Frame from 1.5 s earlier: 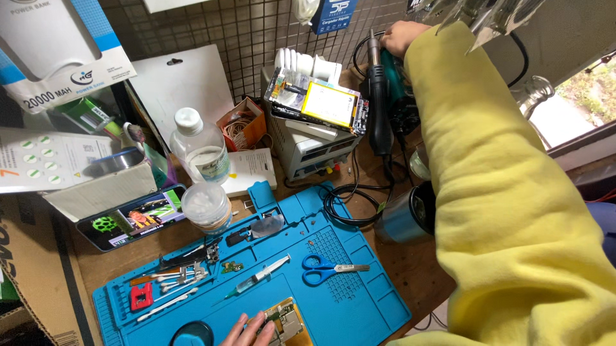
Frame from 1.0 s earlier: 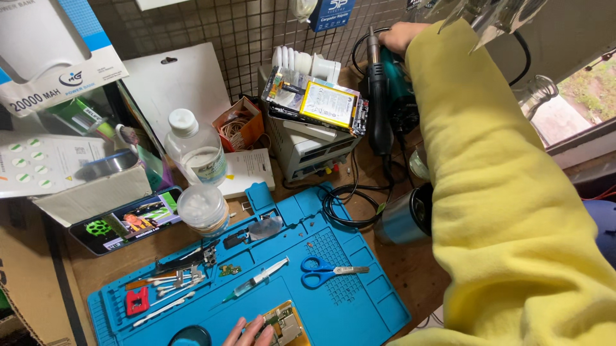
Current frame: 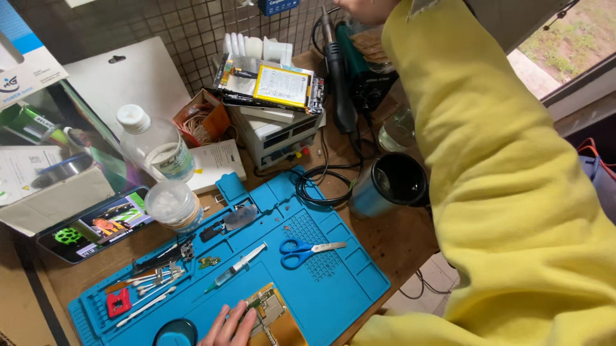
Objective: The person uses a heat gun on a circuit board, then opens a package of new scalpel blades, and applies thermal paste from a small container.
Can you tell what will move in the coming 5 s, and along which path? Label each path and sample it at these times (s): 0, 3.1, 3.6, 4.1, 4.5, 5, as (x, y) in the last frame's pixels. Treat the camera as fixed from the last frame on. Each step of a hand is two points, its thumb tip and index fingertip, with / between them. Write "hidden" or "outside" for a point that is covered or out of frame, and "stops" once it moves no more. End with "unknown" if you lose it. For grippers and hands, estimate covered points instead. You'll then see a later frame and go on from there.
right hand: (327, 6)/(343, 15) (405, 151)/(396, 140) (383, 151)/(380, 130) (372, 149)/(370, 124) (367, 154)/(371, 114) (370, 154)/(369, 112)

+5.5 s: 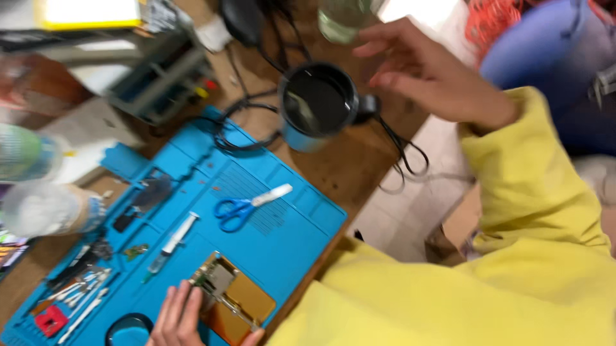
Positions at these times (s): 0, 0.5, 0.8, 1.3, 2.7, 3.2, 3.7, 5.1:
left hand: (261, 327)/(196, 290) (260, 326)/(188, 290) (263, 327)/(189, 295) (262, 339)/(177, 318) outside/(162, 339) outside/(161, 334) outside/(165, 330) (250, 323)/(172, 304)
right hand: (376, 81)/(362, 38) (430, 183)/(424, 195) (378, 272)/(379, 280) (256, 328)/(261, 315) (235, 283)/(234, 274) (231, 288)/(232, 279) (225, 296)/(226, 289) (247, 287)/(248, 283)

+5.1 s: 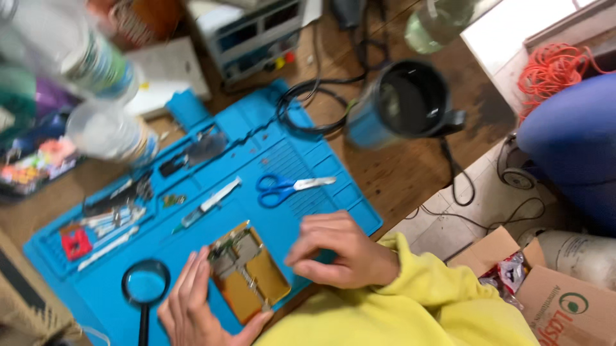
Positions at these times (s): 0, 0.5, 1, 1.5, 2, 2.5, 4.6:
steel travel mug with black handle: (400, 106) (400, 106) (385, 121) (402, 108) (438, 120) (423, 177) (354, 178)
right hand: (296, 270)/(293, 268) (450, 145)/(464, 111) (448, 139)/(420, 149) (454, 130)/(430, 131) (495, 128)/(478, 119) (462, 169)/(479, 202) (378, 175)/(391, 192)

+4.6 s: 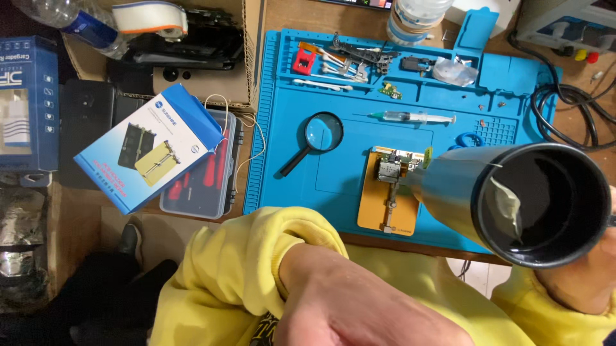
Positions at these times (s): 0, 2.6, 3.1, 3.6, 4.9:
steel travel mug with black handle: (510, 200) (511, 198) (497, 193) (491, 216) (463, 241)
right hand: (563, 215)/(558, 238) (608, 239)/(577, 244) (605, 231)/(570, 240) (615, 265)/(569, 252) outside/(586, 317)

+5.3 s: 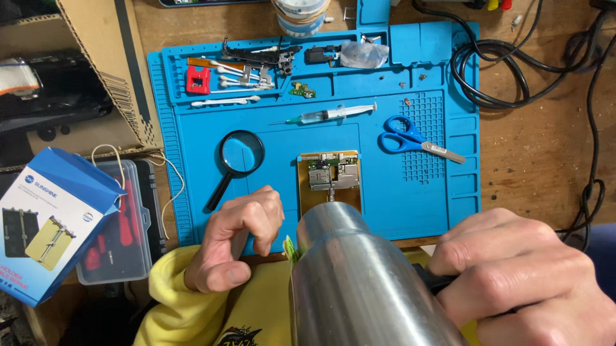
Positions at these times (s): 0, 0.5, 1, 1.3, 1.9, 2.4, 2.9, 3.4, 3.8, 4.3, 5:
steel travel mug with black handle: (358, 283) (359, 279) (362, 276) (362, 281) (362, 281) (363, 278) (363, 271) (368, 276) (369, 277) (366, 276) (375, 267)
left hand: (249, 272)/(261, 256) (254, 274)/(263, 257) (256, 275)/(264, 259) (255, 274)/(264, 257) (256, 276)/(265, 258) (264, 276)/(269, 259) (264, 278)/(271, 259) (268, 276)/(270, 258) (256, 281)/(269, 257) (266, 277)/(270, 258) (273, 275)/(272, 258)
right hand: outside/(489, 345) outside outside outside/(496, 332) outside outside outside outside/(510, 328) (523, 335)/(511, 335) outside outside

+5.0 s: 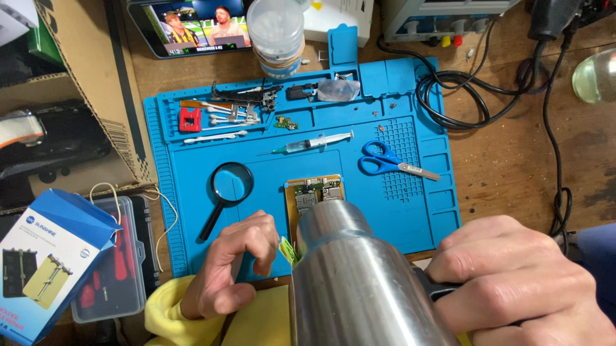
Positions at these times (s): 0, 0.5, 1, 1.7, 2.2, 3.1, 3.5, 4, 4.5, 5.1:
steel travel mug with black handle: (358, 281) (382, 289) (544, 181) (533, 138) (534, 133) (531, 138) stops
left hand: (257, 292)/(258, 277) (261, 289)/(264, 279) (261, 289)/(269, 277) (266, 286)/(268, 273) (270, 286)/(270, 269) (291, 271)/(280, 271) (286, 252)/(278, 258) (280, 276)/(286, 250) (269, 261)/(276, 254) (115, 216)/(102, 201)
right hand: outside outside/(505, 320) outside outside/(589, 203) outside/(584, 175) outside (393, 242)/(406, 232) (269, 322)/(268, 278) (278, 258)/(284, 243) outside

